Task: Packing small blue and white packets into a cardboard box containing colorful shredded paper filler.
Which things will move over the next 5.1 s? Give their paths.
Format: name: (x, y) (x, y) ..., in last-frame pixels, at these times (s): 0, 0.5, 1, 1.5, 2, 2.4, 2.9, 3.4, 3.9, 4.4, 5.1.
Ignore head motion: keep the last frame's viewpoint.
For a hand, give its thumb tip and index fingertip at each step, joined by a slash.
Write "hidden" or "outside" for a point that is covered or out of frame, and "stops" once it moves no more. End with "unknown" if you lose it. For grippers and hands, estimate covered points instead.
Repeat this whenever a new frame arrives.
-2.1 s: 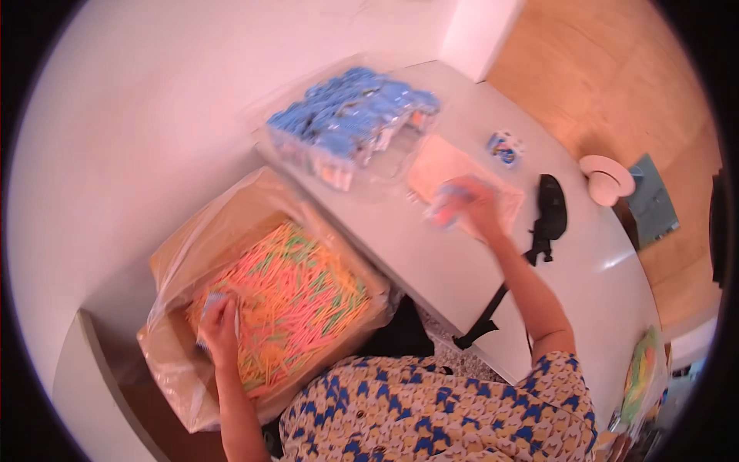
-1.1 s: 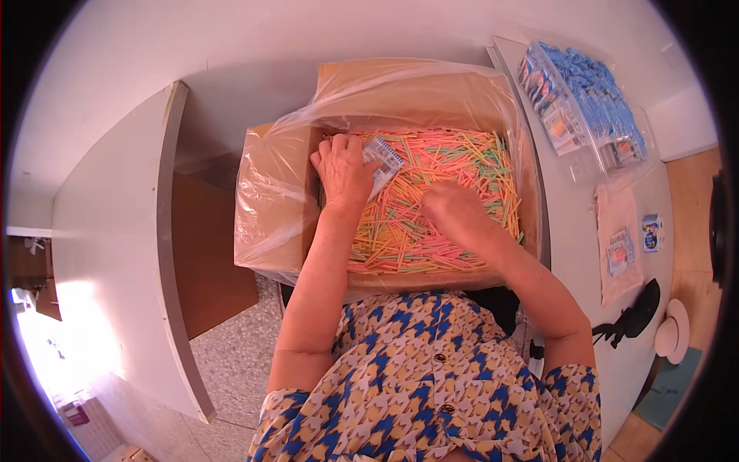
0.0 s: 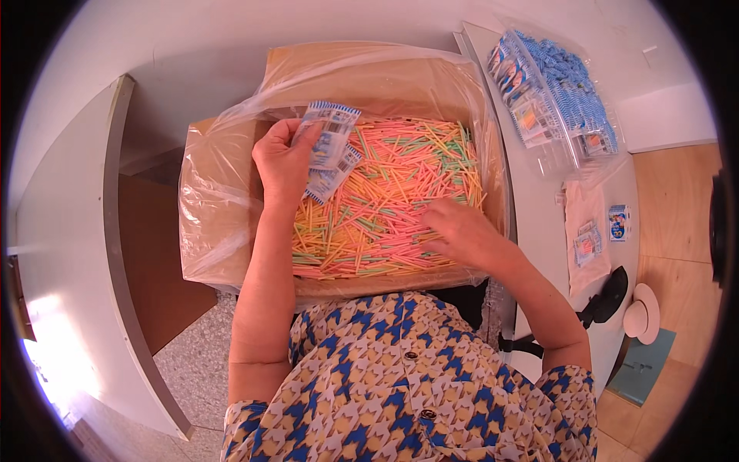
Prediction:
blue and white packet: (327, 133) (322, 115) (322, 109) (324, 119) (330, 120) (330, 155) stops
bunch of colorful sticks: hidden hidden (409, 200) (400, 140) (419, 150) (421, 159) (401, 160) (409, 176) (384, 200) (406, 211) (237, 192)
left hand: (315, 126)/(313, 125) (310, 124)/(307, 108) (308, 122)/(307, 109) (311, 128)/(312, 115) (316, 131)/(311, 123) (382, 158)/(371, 139) (404, 138)/(412, 133) (398, 168)/(402, 173) (403, 209)/(399, 223) (420, 194)/(432, 190) (251, 169)/(265, 176)
right hand: (429, 245)/(425, 224) (404, 255)/(402, 249) (422, 208)/(422, 204) (389, 123)/(382, 130) (404, 133)/(401, 138) (406, 156)/(396, 149) (404, 178)/(408, 143) (420, 165)/(412, 169) (395, 179)/(386, 187) (415, 253)/(403, 179) (346, 249)/(341, 240)

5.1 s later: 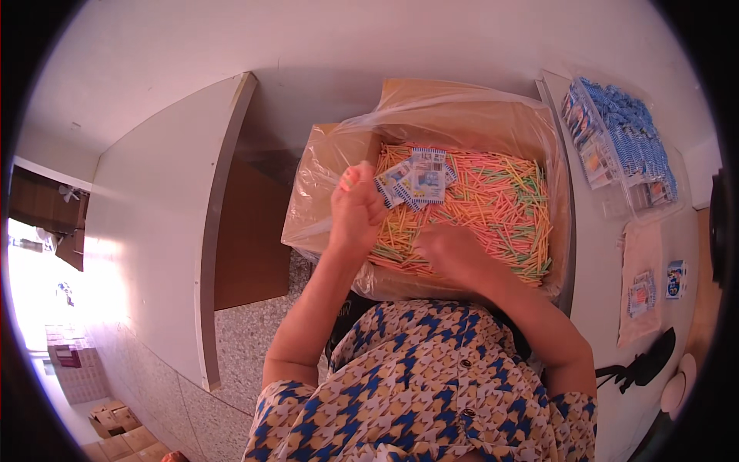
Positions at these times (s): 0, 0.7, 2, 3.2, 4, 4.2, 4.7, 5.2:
blue and white packet: (427, 174) (427, 174) (428, 176) (484, 223) (493, 226) (496, 232) (487, 244) (498, 251)
bunch of colorful sticks: (351, 181) (422, 223) (475, 252) (507, 249) (521, 228) (529, 229) (529, 217) (506, 225)
left hand: (366, 167)/(376, 174) (427, 211)/(444, 214) (420, 176)/(413, 158) (483, 203)/(486, 210) (487, 225)/(493, 220) (487, 230)/(495, 224) (483, 239)/(486, 238) (488, 246)/(494, 241)
right hand: (427, 253)/(426, 244) (439, 240)/(447, 237) (471, 251)/(478, 257) (499, 228)/(500, 231) (522, 196)/(530, 217) (521, 197)/(531, 218) (525, 189)/(540, 206) (489, 207)/(502, 218)

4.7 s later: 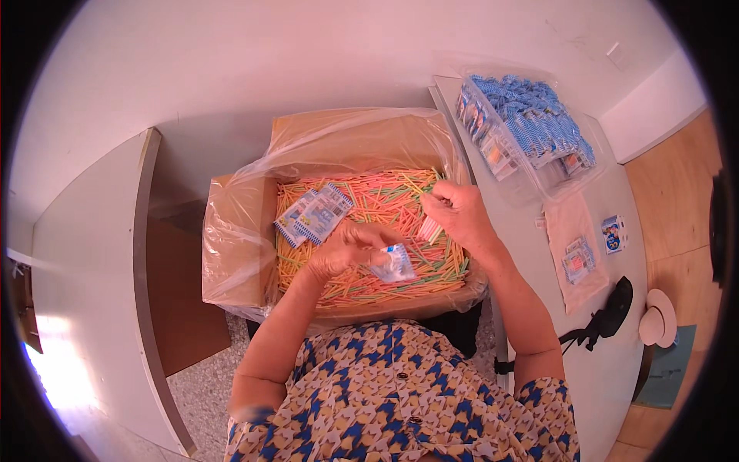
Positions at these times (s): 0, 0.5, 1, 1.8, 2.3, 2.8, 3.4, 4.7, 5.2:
blue and white packet: (393, 263) (406, 267) (403, 245) (404, 246) (408, 237) (572, 256) (578, 261) stops
blue and white packet: (324, 214) (324, 214) (324, 214) (324, 214) (324, 214) (324, 214) (330, 209) (336, 190) (336, 189)
bunch of colorful sticks: (432, 226) (410, 240) (433, 239) (423, 243) hidden hidden hidden hidden hidden
left hand: (390, 258)/(392, 257) (398, 263)/(403, 257) (396, 247)/(403, 239) (397, 251)/(406, 247) (393, 237)/(401, 238) (318, 223)/(314, 208) (308, 211)/(305, 203) (320, 193)/(314, 194) (321, 192)/(316, 192)
right hand: (422, 201)/(442, 213) (390, 226)/(405, 233) (419, 212)/(426, 221) (405, 212)/(425, 219) (404, 232)/(420, 220) (573, 257)/(575, 252) (423, 220)/(423, 218) (375, 176)/(371, 185) (369, 169)/(377, 178)

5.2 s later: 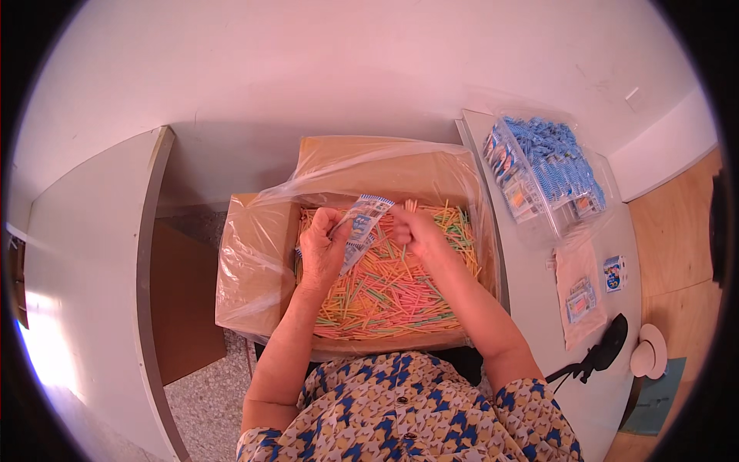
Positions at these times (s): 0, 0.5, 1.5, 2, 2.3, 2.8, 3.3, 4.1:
blue and white packet: (364, 223) (401, 284) (390, 243) (396, 256) (395, 251) (395, 258) (387, 257) (392, 260)
bunch of colorful sticks: (410, 217) (417, 218) (433, 258) (439, 266) (437, 269) (434, 272) (441, 267) (408, 252)
left hand: (346, 222)/(341, 222) (390, 274)/(391, 270) (379, 240)/(387, 238) (384, 250)/(388, 249) (377, 244)/(380, 247) (379, 250)/(385, 250) (379, 253)/(380, 255) (388, 254)/(394, 249)
right hand: (394, 201)/(400, 210) (413, 192)/(407, 217) (441, 224)/(436, 246) (433, 239)/(432, 255) (418, 256)/(423, 266) (416, 255)/(421, 270) (426, 244)/(433, 262) (389, 232)/(402, 242)

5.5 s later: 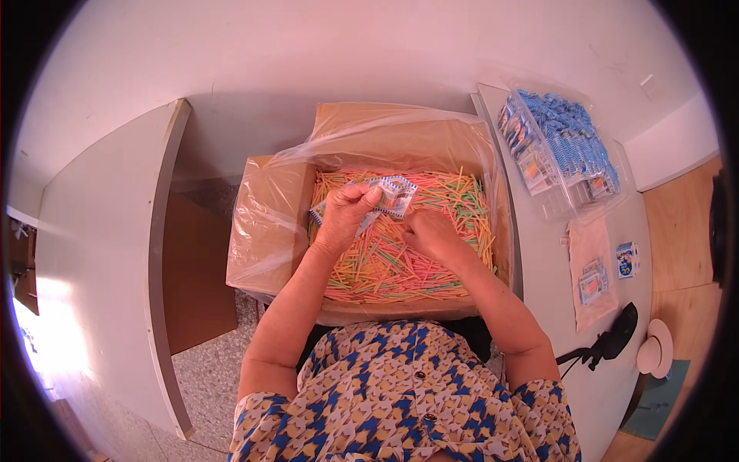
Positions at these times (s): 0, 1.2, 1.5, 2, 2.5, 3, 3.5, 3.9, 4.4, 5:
blue and white packet: (393, 195) (406, 211) (411, 219) (404, 214) (405, 212) (418, 204) (568, 267) (588, 285) stops
blue and white packet: (345, 204) (345, 204) (345, 204) (345, 204) (345, 204) (345, 204) (345, 204) (345, 204) (345, 204) (363, 203)
left hand: (377, 191)/(387, 197) (393, 207)/(400, 210) (400, 215)/(406, 217) (393, 204)/(400, 210) (406, 205)/(409, 213) (400, 206)/(402, 213) (354, 194)/(353, 195) (345, 205)/(337, 186) (348, 199)/(347, 188) (351, 194)/(346, 191)
right hand: (407, 236)/(414, 233) (452, 197)/(454, 195) (449, 217)/(451, 219) (428, 208)/(430, 192) (447, 201)/(447, 200) (421, 211)/(422, 188) (579, 265)/(583, 254) (598, 271)/(603, 263) (480, 213)/(477, 206) (469, 198)/(467, 189)

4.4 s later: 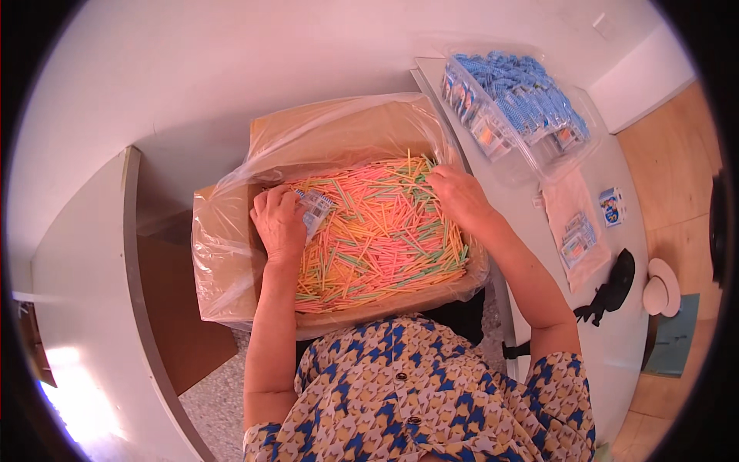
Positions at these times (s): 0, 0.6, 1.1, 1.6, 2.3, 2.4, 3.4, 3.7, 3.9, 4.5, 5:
blue and white packet: (314, 210) (318, 208) (298, 189) (304, 193) (308, 193) (307, 193) (306, 194) (306, 195) (309, 195) (316, 202) (329, 205)
bunch of colorful sticks: hidden hidden hidden hidden hidden (394, 221) (372, 176) (353, 197) (371, 187) (371, 179) (363, 177)
left hand: (301, 209)/(297, 198) (302, 204)/(295, 202) (280, 185)/(283, 180) (288, 183)/(296, 176) (294, 181)/(305, 179) (293, 181)/(304, 179) unknown
right hand: (440, 193)/(434, 187) (425, 179)/(421, 170) (382, 181)/(380, 174) (395, 258)/(397, 245) (402, 234)/(402, 231) (404, 226)/(405, 223) (360, 179)/(365, 180) (346, 197)/(358, 191) (361, 188)/(368, 194) (356, 165)/(359, 171) (354, 166)/(360, 177)

